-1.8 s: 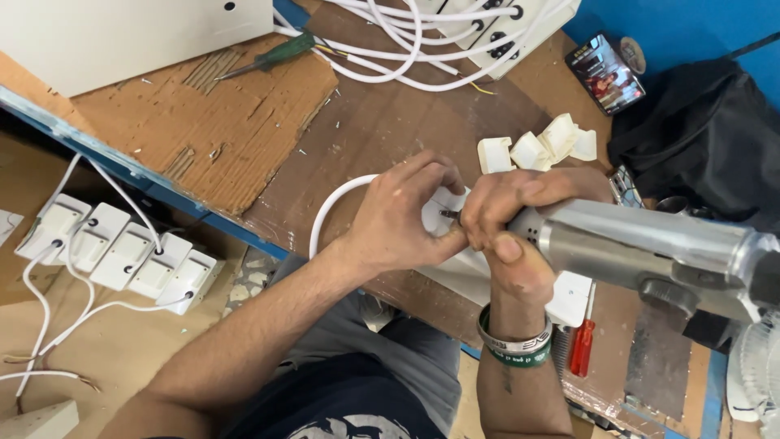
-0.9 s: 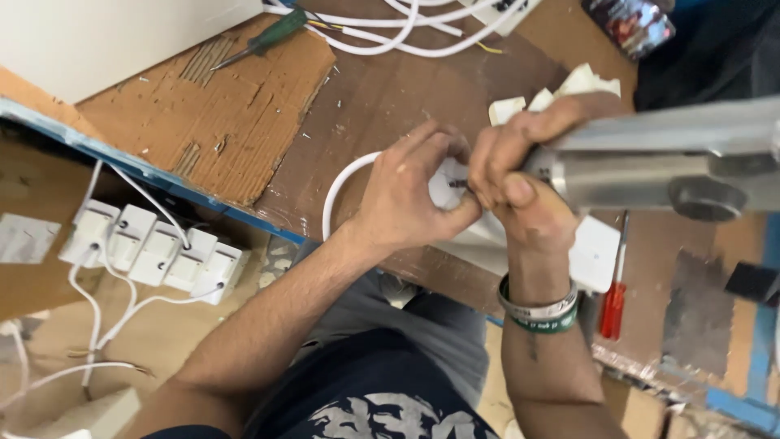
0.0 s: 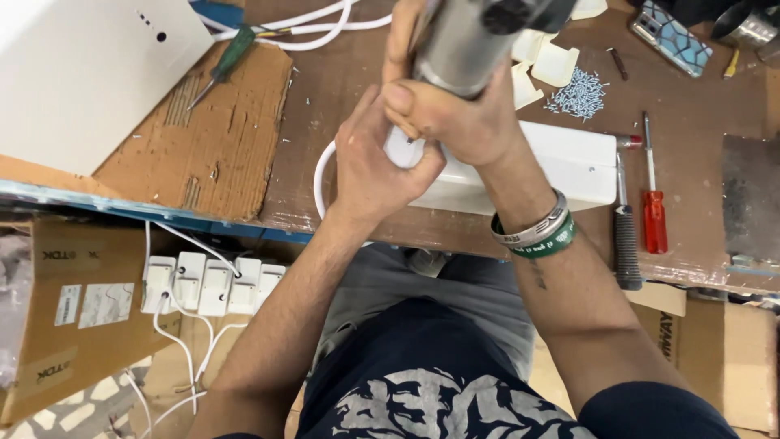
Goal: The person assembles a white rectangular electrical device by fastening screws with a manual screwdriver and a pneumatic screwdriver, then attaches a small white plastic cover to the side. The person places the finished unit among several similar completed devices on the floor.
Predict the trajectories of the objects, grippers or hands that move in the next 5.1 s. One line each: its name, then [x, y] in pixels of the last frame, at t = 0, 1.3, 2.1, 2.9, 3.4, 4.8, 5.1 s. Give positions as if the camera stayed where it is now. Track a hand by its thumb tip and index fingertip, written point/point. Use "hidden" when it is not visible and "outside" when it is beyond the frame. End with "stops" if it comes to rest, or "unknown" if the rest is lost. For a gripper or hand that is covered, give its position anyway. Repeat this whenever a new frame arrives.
white rectangular electrical device with cable: [506, 168] [548, 183] [548, 183] [548, 183] [552, 188] [483, 246] [477, 265]
silver pneumatic screwdriver: [469, 37] outside outside [713, 244] stops
left hand: [433, 144]/[413, 129] [613, 278]/[587, 297] [609, 295]/[611, 293] [421, 153]/[407, 125] [435, 174]/[404, 116] [347, 205]/[324, 211] [383, 265]/[343, 236]
right hand: [386, 101]/[395, 58] outside outside [690, 266]/[732, 250] [597, 221]/[586, 207] [593, 260]/[544, 255] [552, 277]/[533, 281]

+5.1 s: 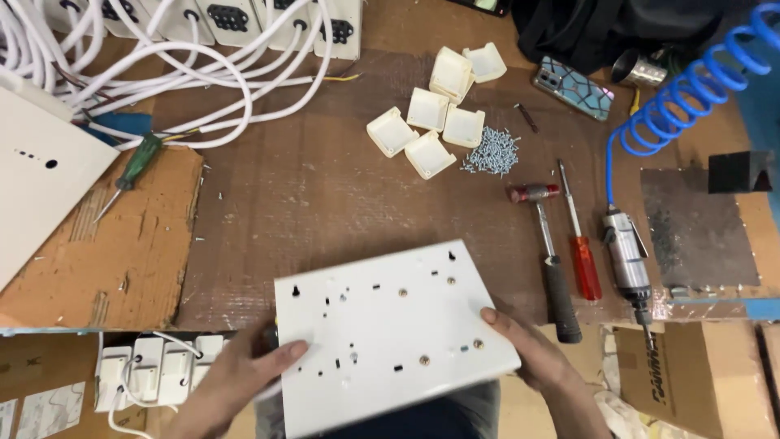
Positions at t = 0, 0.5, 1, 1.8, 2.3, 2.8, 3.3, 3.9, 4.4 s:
white rectangular electrical device with cable: [392, 335] [411, 246] [417, 249] [427, 270] [546, 344] [479, 318] [327, 282] [319, 260] [362, 255]
left hand: [306, 350]/[273, 318] [330, 300]/[309, 213] [336, 306]/[310, 220] [340, 313]/[292, 225] [422, 335]/[373, 201] [393, 348]/[335, 209] [281, 334]/[230, 215] [309, 301]/[282, 257] [338, 299]/[369, 196]
right hand: [489, 315]/[480, 315] [459, 291]/[476, 247] [458, 291]/[478, 252] [522, 301]/[561, 193] [667, 360]/[567, 198] [582, 270]/[555, 208] [449, 262]/[418, 191] [440, 249]/[415, 178] [467, 275]/[468, 232]

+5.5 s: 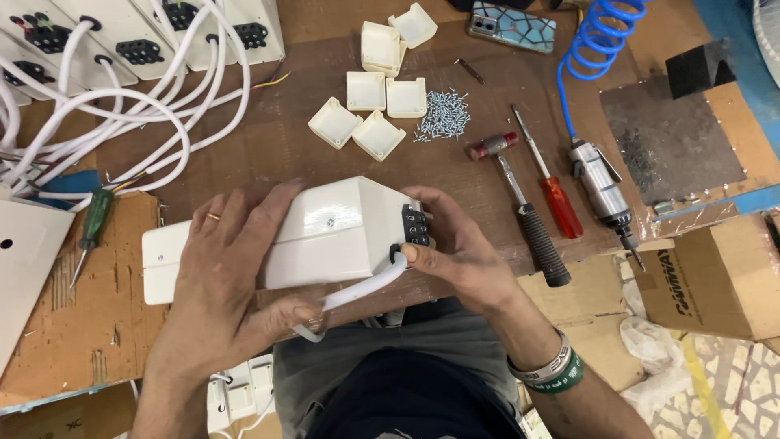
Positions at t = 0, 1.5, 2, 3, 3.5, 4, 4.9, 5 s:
white rectangular electrical device with cable: [286, 244] [300, 241] [301, 242] [276, 227] [272, 226] stops
small white plastic cover: [378, 135] [378, 135] [378, 135] [378, 135] [378, 135] [378, 135] [398, 91] [397, 97]
left hand: [333, 320]/[299, 188] [385, 277]/[333, 188] [394, 271]/[335, 190] [368, 267]/[332, 169] [360, 266]/[333, 174] [363, 265]/[331, 173] [390, 120]/[395, 86] [392, 118]/[402, 83]
right hand: [402, 259]/[399, 199] [443, 260]/[427, 246] [432, 260]/[429, 247] [411, 263]/[405, 241] [409, 267]/[399, 244] [388, 173]/[381, 142] [464, 138]/[462, 130] [444, 141]/[445, 134]

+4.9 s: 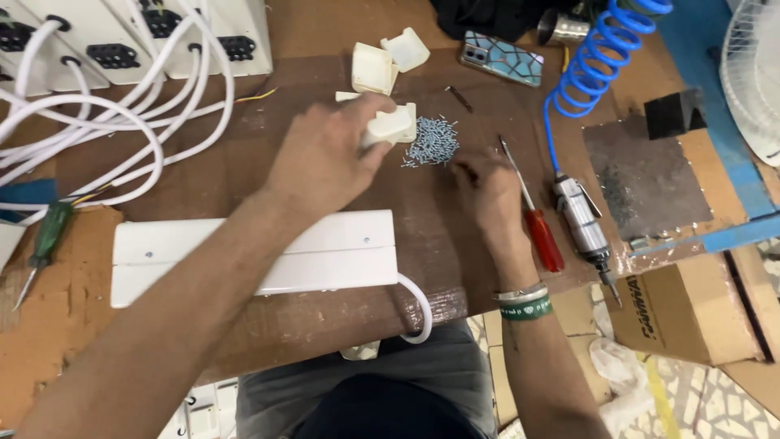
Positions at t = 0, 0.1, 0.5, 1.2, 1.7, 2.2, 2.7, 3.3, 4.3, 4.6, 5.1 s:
red-handled screwdriver: [531, 209] [531, 209] [531, 209] [531, 209] [531, 209] [526, 212] [509, 209] [452, 228] [448, 245] [478, 193] [469, 181]
small white plastic cover: [390, 124] [388, 130] [388, 134] [391, 136] [405, 131] [389, 128] [379, 128] [379, 131] [395, 137] [398, 142] [417, 186]
small silver screw: hidden hidden hidden [416, 152] [412, 160] hidden hidden [379, 115] [395, 130] [469, 44] [441, 78]
left hand: [382, 153]/[389, 121] [383, 152]/[395, 119] [378, 155]/[391, 121] [406, 166]/[413, 147] [401, 166]/[403, 165] [394, 156]/[396, 152] [375, 118]/[379, 122] [372, 104]/[371, 118] [387, 125]/[394, 128] [372, 150]/[399, 138] [400, 201]/[419, 156]
right hand: [451, 170]/[450, 163] [431, 171]/[433, 165] [423, 168]/[429, 164] [423, 157]/[429, 153] [418, 173]/[418, 152] [491, 245]/[512, 225] [520, 233]/[515, 223] [459, 245]/[458, 234] [471, 236]/[451, 278] [423, 231]/[465, 220] [392, 218]/[445, 188]

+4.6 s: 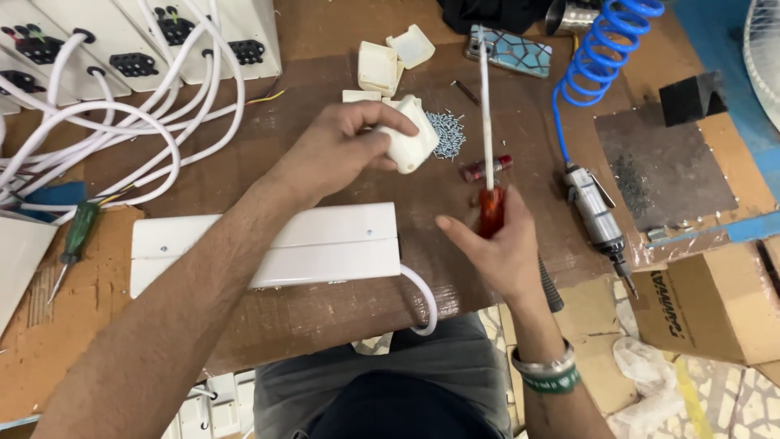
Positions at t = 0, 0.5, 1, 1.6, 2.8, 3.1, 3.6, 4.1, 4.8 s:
white rectangular electrical device with cable: [266, 249] [266, 249] [280, 252] [273, 299] [297, 309] [312, 313] [327, 302] [346, 321] [378, 255]
red-handled screwdriver: [490, 183] [481, 170] [465, 221] [479, 228] [485, 205] [503, 190] [582, 225] [571, 209] [622, 239]
small white plastic cover: [409, 134] [429, 177] [423, 242] [439, 245] [451, 216] [469, 201] [538, 228] [526, 214] [572, 235]
small silver screw: [480, 33] [452, 69] [428, 99] [453, 99] [486, 70] [537, 75] [633, 85] [614, 58] [701, 81]
left hand: [383, 141]/[410, 129] [411, 193]/[430, 148] [397, 298]/[415, 181] [370, 319]/[365, 255] [215, 362]/[219, 371] [244, 384]/[210, 339] [235, 374]/[232, 274] [298, 310]/[295, 308] [309, 287]/[304, 220]
right hand: [435, 223]/[478, 212] [403, 210]/[456, 179] [427, 275]/[436, 221] [438, 282]/[451, 230] [446, 249]/[476, 233] [462, 236]/[490, 214] [523, 263]/[555, 226] [513, 250]/[542, 208] [541, 265]/[588, 253]

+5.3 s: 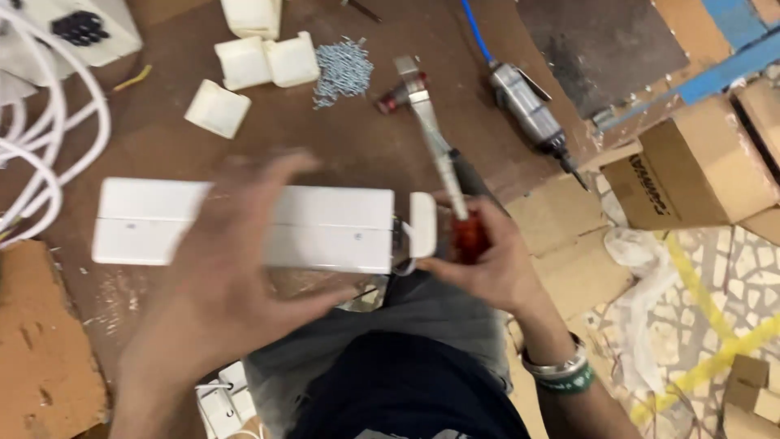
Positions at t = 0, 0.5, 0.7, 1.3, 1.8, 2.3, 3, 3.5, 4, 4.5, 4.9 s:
white rectangular electrical device with cable: [246, 226] [263, 226] [261, 226] [263, 229] [265, 229] [272, 228] [264, 233] [266, 239] [273, 226] [273, 230] [277, 232]
red-handled screwdriver: [459, 207] [439, 217] [480, 217] [569, 243] [552, 238] [532, 228] [522, 228] [523, 231] [526, 232] stops
small white plastic cover: [422, 224] [411, 235] [412, 237] [417, 238] [415, 239] [411, 236] [403, 241] [403, 247] [408, 237] [411, 241] [412, 242]
small silver screw: [447, 17] [354, 90] [376, 129] [428, 222] [420, 225] [413, 218] hidden hidden hidden hidden hidden
left hand: [342, 302]/[314, 168] [396, 276]/[397, 162] [382, 266]/[400, 152] [391, 269]/[405, 159] [393, 268]/[406, 163] [395, 266]/[414, 166] [387, 280]/[407, 172] [392, 297]/[398, 182] [404, 262]/[406, 209] [411, 264]/[412, 213] [413, 263]/[416, 212]
right hand: [422, 268]/[435, 205] [410, 273]/[435, 225] [457, 260]/[472, 232] [595, 274]/[585, 230] [586, 265]/[574, 227] [560, 255]/[554, 224] [552, 254]/[542, 221] [549, 249]/[552, 224] [555, 254]/[557, 233] [546, 258]/[548, 236] [555, 261]/[550, 235]

